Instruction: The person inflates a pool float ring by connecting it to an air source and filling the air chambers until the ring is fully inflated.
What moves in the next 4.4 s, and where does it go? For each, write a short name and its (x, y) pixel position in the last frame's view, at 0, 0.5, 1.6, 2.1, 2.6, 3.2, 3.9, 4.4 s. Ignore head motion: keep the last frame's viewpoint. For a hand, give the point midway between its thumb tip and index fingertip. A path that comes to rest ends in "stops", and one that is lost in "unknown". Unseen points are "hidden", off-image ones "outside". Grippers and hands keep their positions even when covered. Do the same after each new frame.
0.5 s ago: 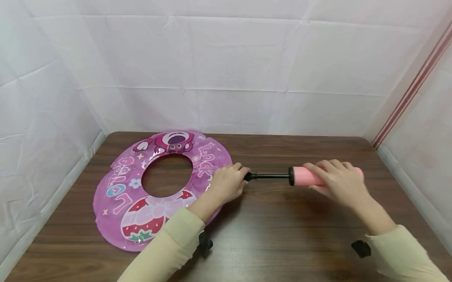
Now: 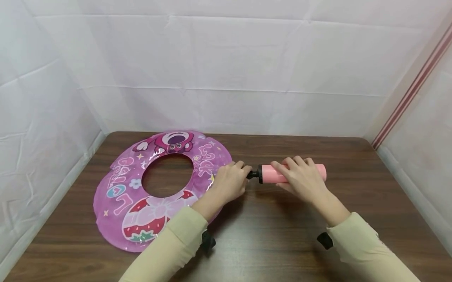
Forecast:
pink hand air pump: (280, 174) (308, 175) (290, 178) (326, 181) (280, 178) (316, 183) (283, 179) (292, 180)
right hand: (268, 172) (298, 174) (280, 177) (313, 179) (268, 177) (306, 181) (272, 178) (282, 178)

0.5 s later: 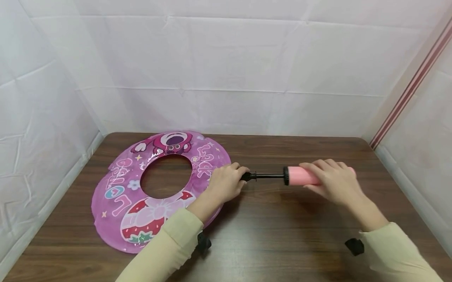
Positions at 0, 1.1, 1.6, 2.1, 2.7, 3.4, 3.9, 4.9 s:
pink hand air pump: (306, 175) (288, 178) (324, 181) (278, 178) (314, 183) (282, 179) (290, 180) (278, 175)
right hand: (296, 174) (278, 177) (311, 179) (266, 177) (304, 181) (270, 178) (280, 178) (266, 174)

